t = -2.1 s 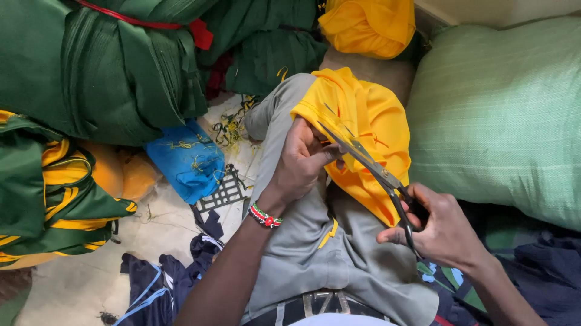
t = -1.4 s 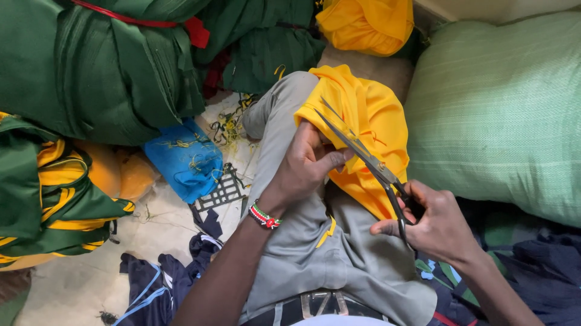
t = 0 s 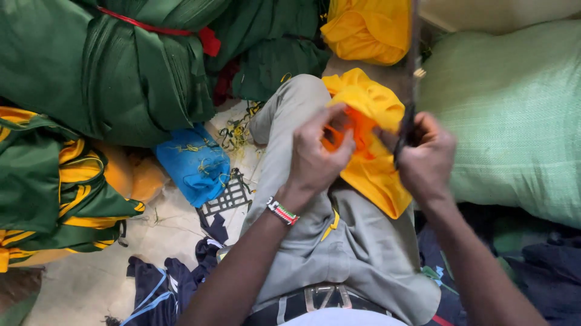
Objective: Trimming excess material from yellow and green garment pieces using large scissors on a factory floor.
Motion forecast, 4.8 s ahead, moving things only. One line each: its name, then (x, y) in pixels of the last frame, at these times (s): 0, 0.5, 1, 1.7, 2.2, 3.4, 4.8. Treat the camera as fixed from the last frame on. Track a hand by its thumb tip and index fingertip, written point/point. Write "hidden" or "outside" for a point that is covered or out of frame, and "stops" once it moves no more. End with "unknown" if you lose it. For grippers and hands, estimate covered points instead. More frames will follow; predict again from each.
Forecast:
large black-handled scissors: (411, 86) (516, 101) outside outside (425, 163) (419, 156) (423, 194)
yellow garment with green sleeves: (372, 131) (445, 87) (537, 109) (496, 72) (342, 137) (336, 126) (331, 126)
left hand: (352, 137)/(350, 108) (356, 71)/(342, 57) (517, 112)/(541, 74) (383, 6)/(389, 6) (248, 130)/(255, 120) (393, 177)/(386, 168) (381, 182)/(383, 175)

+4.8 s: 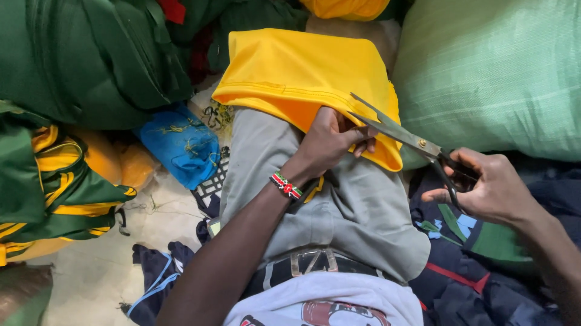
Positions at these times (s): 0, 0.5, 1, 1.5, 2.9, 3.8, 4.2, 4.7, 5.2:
large black-handled scissors: (422, 146) (423, 144) (422, 147) (416, 147) (404, 142) (389, 138) (387, 136) (382, 133) (376, 128)
left hand: (372, 133)/(373, 125) (369, 137)/(374, 130) (369, 140)/(371, 130) (367, 140)/(369, 126) (351, 127)/(343, 108) (328, 115)/(320, 94) (332, 119)/(324, 95) (336, 126)/(326, 101) (336, 127)/(324, 101)
right hand: (427, 203)/(452, 182) (432, 203)/(462, 175) (435, 207)/(464, 184) (429, 206)/(459, 184) (411, 196)/(439, 183) (393, 197)/(426, 181) (397, 195)/(426, 180) (392, 191)/(420, 176) (386, 189)/(414, 173)

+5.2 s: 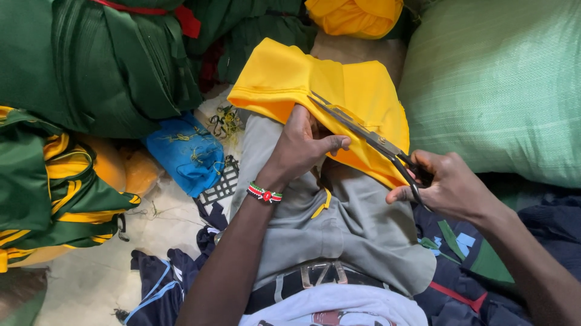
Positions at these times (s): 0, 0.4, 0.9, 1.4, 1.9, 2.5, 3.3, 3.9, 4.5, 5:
large black-handled scissors: (380, 144) (378, 136) (394, 109) (534, 150) (392, 133) (512, 110) (340, 35) (373, 25) (329, 44) (290, 63)
yellow garment with green sleeves: (331, 91) (329, 92) (329, 97) (368, 142) (346, 135) (389, 128) (395, 96) (412, 100) (400, 97) (379, 94)
thin yellow fabric trimming: hidden hidden hidden hidden hidden hidden hidden (322, 4) (265, 65) (248, 72)
left hand: (344, 143)/(332, 117) (346, 144)/(334, 115) (248, 99)/(245, 70) (298, 234)/(314, 221) (239, 104)/(240, 74) (230, 68)/(239, 76) (259, 87)/(252, 81) (293, 15)/(302, 10) (257, 112)/(248, 56) (260, 95)/(250, 92)
right hand: (389, 203)/(416, 189) (385, 190)/(410, 181) (389, 166)/(400, 160) (511, 194)/(521, 182) (379, 190)/(410, 180) (489, 173)/(500, 168) (327, 91)/(343, 86) (356, 78)/(367, 82) (325, 90)/(344, 89) (313, 105)/(320, 97)

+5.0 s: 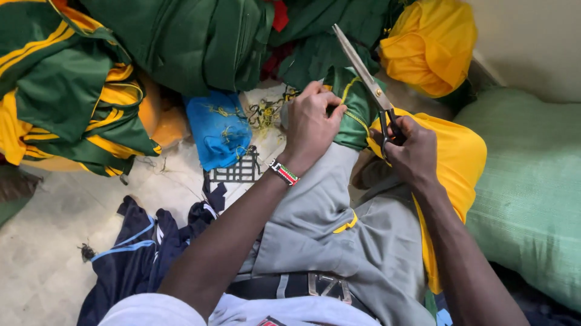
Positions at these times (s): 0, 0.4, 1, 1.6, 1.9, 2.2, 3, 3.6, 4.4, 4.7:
large black-handled scissors: (379, 96) (392, 106) (414, 135) (419, 131) (419, 143) (418, 141) (415, 144) (401, 140) (408, 140) (416, 157)
yellow garment with green sleeves: (440, 158) (425, 156) (422, 159) (430, 158) (430, 158) (431, 157) (442, 151) stops
thin yellow fabric trimming: (348, 88) (336, 87) (336, 87) (312, 95) (263, 115) hidden hidden hidden hidden hidden
left hand: (348, 111)/(340, 105) (324, 100)/(328, 102) (329, 102)/(330, 99) (302, 102)/(304, 98) (264, 132)/(259, 108) (343, 103)/(348, 94) (334, 97)/(337, 98) (340, 100)/(338, 101) (341, 120)/(346, 108) (338, 109)/(341, 111)
right hand: (379, 140)/(389, 137) (396, 150)/(415, 141) (432, 179)/(470, 171) (432, 171)/(460, 166) (435, 186)/(455, 187) (444, 184)/(455, 176) (434, 188)/(446, 177) (417, 183)/(436, 176) (434, 188)/(441, 173) (417, 200)/(458, 201)

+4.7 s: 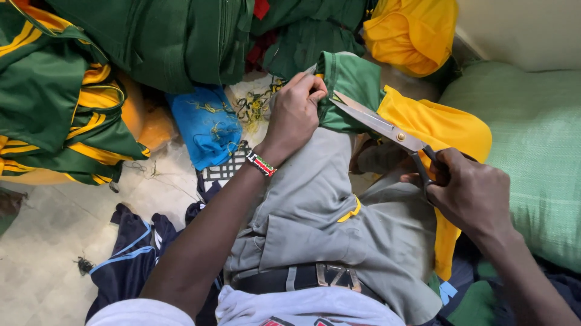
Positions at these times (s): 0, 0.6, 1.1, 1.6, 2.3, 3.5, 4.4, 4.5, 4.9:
large black-handled scissors: (400, 137) (388, 127) (403, 112) (402, 91) (426, 53) (389, 73) (407, 123) (411, 128) (402, 118)
yellow garment with green sleeves: (427, 131) (426, 126) (434, 131) (430, 123) (425, 145) (427, 143) (420, 143) (418, 146) (415, 141)
left hand: (318, 94)/(322, 96) (316, 97)/(323, 97) (267, 122)/(271, 119) (339, 111)/(324, 101) (362, 94)/(370, 42) (291, 90)/(295, 90) (324, 102)/(329, 103) stops
right hand: (405, 179)/(444, 177) (400, 162)/(435, 158) (414, 160)/(424, 157) (390, 139)/(409, 144) (398, 118)/(413, 114) (360, 105)/(371, 111) (427, 166)/(450, 153) (438, 167)/(462, 155) (439, 150)/(461, 139)

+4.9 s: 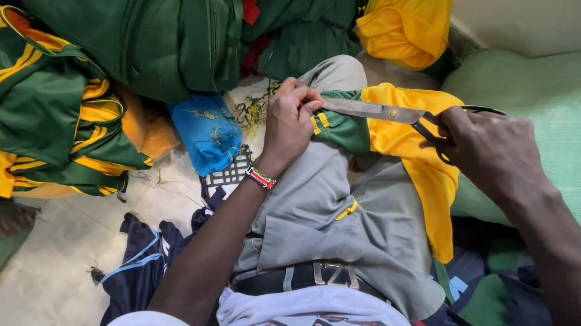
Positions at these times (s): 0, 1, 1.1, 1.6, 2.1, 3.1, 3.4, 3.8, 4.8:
large black-handled scissors: (394, 113) (416, 85) (407, 75) (411, 87) (413, 105) (394, 144) (391, 149) (379, 141) (378, 144)
yellow garment with green sleeves: (409, 136) (409, 140) (405, 139) (420, 116) (413, 129) (406, 120) (397, 112) (390, 107) (391, 108)
left hand: (315, 105)/(320, 106) (334, 113)/(338, 103) (333, 136)/(345, 132) (347, 86)/(349, 106) (356, 121)/(344, 76) (345, 135)/(336, 86) (343, 133)/(333, 84) (344, 139)/(335, 90) (344, 139)/(336, 90)
right hand: (434, 143)/(455, 131) (403, 132)/(419, 134) (379, 121)/(396, 122) (365, 141)/(393, 141) (392, 158)/(412, 160) (390, 197)/(421, 195) (389, 204)/(422, 200) (376, 201)/(409, 189) (374, 210)/(411, 195)

